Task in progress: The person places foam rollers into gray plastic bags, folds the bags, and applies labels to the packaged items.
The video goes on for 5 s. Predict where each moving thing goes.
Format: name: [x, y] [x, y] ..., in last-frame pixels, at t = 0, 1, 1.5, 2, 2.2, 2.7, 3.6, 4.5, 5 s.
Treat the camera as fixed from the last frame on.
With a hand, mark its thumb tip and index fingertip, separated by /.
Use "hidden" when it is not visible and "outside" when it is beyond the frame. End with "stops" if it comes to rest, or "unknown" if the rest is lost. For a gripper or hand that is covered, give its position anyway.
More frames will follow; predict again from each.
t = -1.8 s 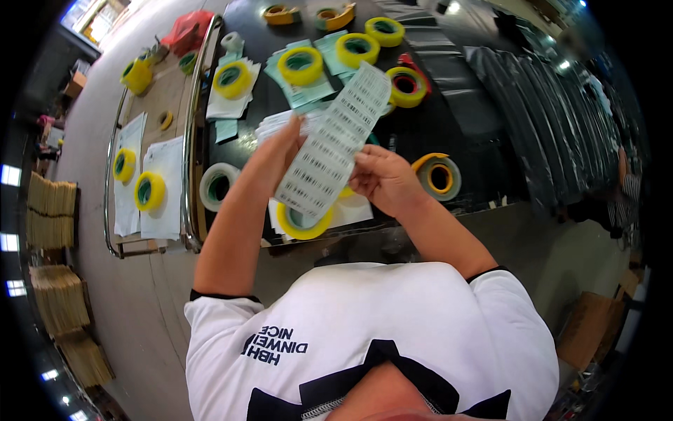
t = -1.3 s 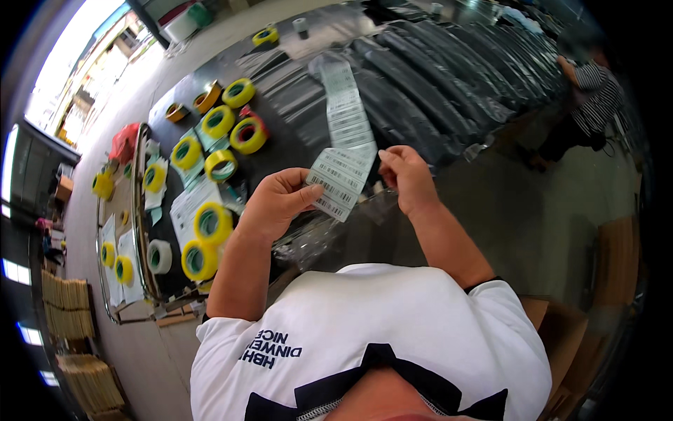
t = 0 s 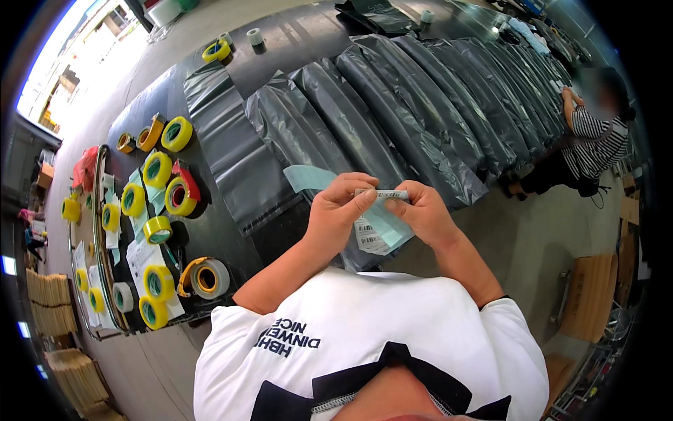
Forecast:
barcode label strip with blue backing: [373, 219] [488, 261] [563, 274] [585, 267] [593, 262] [609, 257] [607, 188] [597, 110] [586, 97]
small white barcode sticker: hidden hidden hidden hidden hidden hidden [621, 170] [595, 103] [587, 88]
left hand: [369, 194]/[373, 188] [502, 240]/[505, 238] [565, 294]/[566, 292] [597, 265]/[596, 265] [603, 260]/[601, 260] [616, 254]/[615, 254] [619, 173]/[619, 172] [593, 104]/[593, 103] [586, 88]/[584, 86]
right hand: [387, 201]/[391, 205] [501, 247]/[495, 245] [560, 297]/[556, 295] [594, 270]/[590, 270] [600, 264]/[597, 263] [613, 258]/[610, 257] [610, 189]/[610, 189] [602, 111]/[600, 112] [589, 92]/[589, 91]

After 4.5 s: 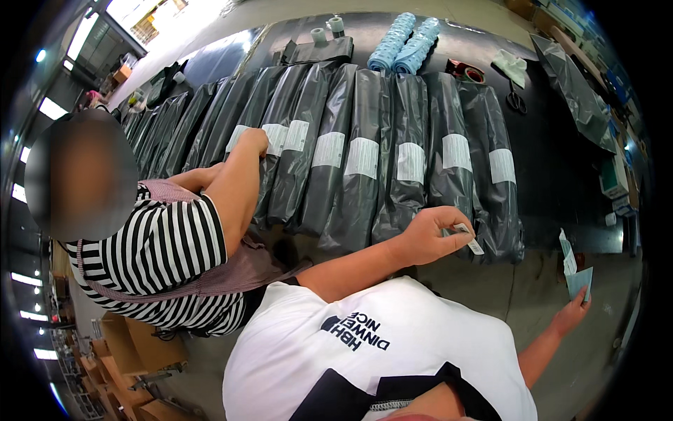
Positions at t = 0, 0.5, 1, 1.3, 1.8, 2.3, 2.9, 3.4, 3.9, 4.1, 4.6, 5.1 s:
barcode label strip with blue backing: [575, 274] [568, 223] [520, 213] [514, 214] [509, 203] [507, 201] [533, 171] [530, 170] [516, 190] [496, 203] [477, 194] [479, 191]
small white barcode sticker: [470, 241] [498, 174] [485, 132] [491, 141] [487, 140] [491, 140] [497, 132] stops
small white barcode sticker: hidden hidden hidden hidden hidden hidden hidden [531, 151] [507, 156] [459, 121] [449, 127] [453, 123]
left hand: [464, 238]/[469, 234] [497, 171]/[496, 164] [488, 134]/[486, 130] [491, 141]/[490, 138] [488, 142]/[487, 138] [489, 133]/[482, 125] [527, 149]/[523, 145] [518, 155]/[511, 139] [490, 149]/[490, 147] [454, 113]/[452, 118] [448, 121]/[443, 123] [451, 119]/[448, 119]
right hand: [586, 287]/[586, 285] [588, 216]/[592, 211] [507, 191]/[503, 186] [503, 187]/[499, 183] [499, 174]/[496, 170] [497, 169]/[495, 166] [544, 158]/[534, 141] [530, 156]/[526, 151] [505, 173]/[508, 177] [482, 187]/[483, 182] [455, 169]/[450, 156] [456, 164]/[454, 156]

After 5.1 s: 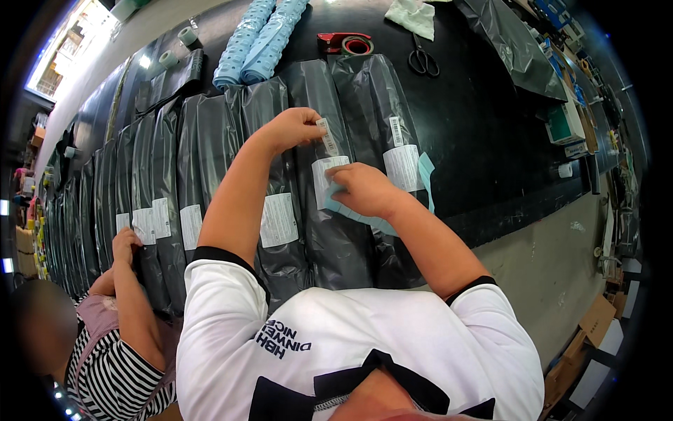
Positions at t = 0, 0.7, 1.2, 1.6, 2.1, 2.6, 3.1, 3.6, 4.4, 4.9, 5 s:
barcode label strip with blue backing: [376, 222] [373, 218] [367, 211] [380, 202] [347, 224] [329, 238] [335, 236] [334, 235] [328, 238] stops
left hand: [324, 133]/[322, 132] [326, 143]/[324, 133] [328, 128]/[316, 120] [313, 168]/[307, 160] [261, 253]/[253, 244] [226, 261]/[218, 254] [238, 255]/[230, 246] [255, 257]/[243, 246] [261, 260]/[247, 247] stops
right hand: [339, 196]/[336, 182] [338, 191]/[338, 176] [339, 188]/[339, 172] [364, 176]/[357, 170] [330, 203]/[322, 200] [304, 212]/[298, 209] [314, 208]/[309, 205] [312, 209]/[308, 205] [302, 210]/[299, 207] stops

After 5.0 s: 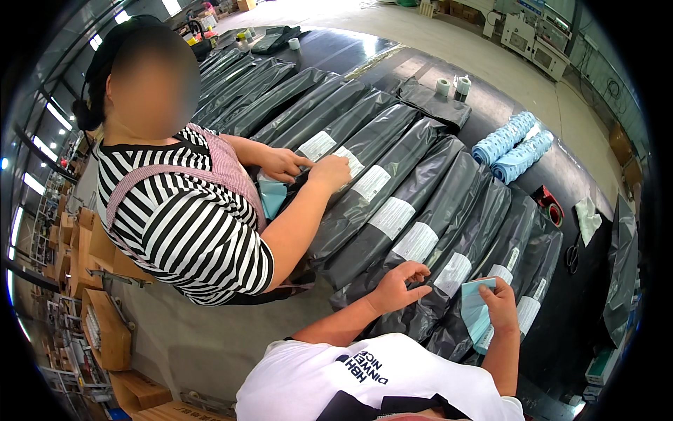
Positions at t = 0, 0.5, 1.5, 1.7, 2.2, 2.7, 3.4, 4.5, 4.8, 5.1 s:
barcode label strip with blue backing: [476, 315] [475, 314] [461, 310] [462, 311] [467, 312] [473, 343] [464, 332] [457, 329] [451, 326] [437, 322]
small white barcode sticker: hidden hidden hidden hidden hidden [485, 300] [479, 287] [473, 283] [473, 254] [472, 246]
right hand: [480, 288]/[477, 284] [478, 288]/[475, 284] [461, 291]/[461, 293] [462, 290]/[461, 292] [478, 279]/[470, 285] [492, 306]/[486, 294] [478, 296]/[475, 304] [462, 302]/[458, 299] [452, 304]/[451, 300] [437, 292]/[439, 286]

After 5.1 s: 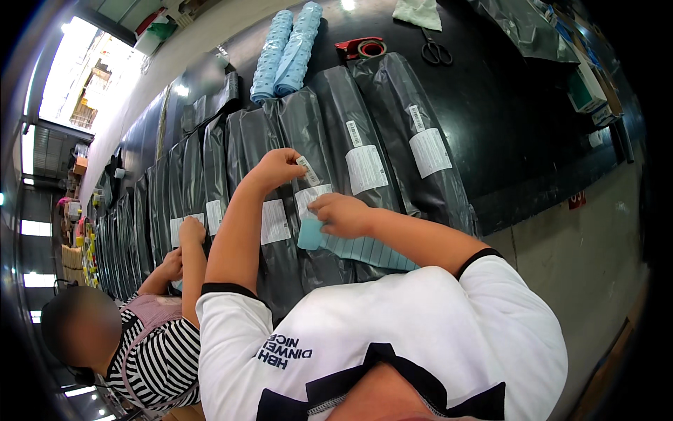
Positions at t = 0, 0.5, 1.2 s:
right hand: [325, 231]/[324, 224] [326, 228]/[323, 222] [320, 218]/[319, 212]

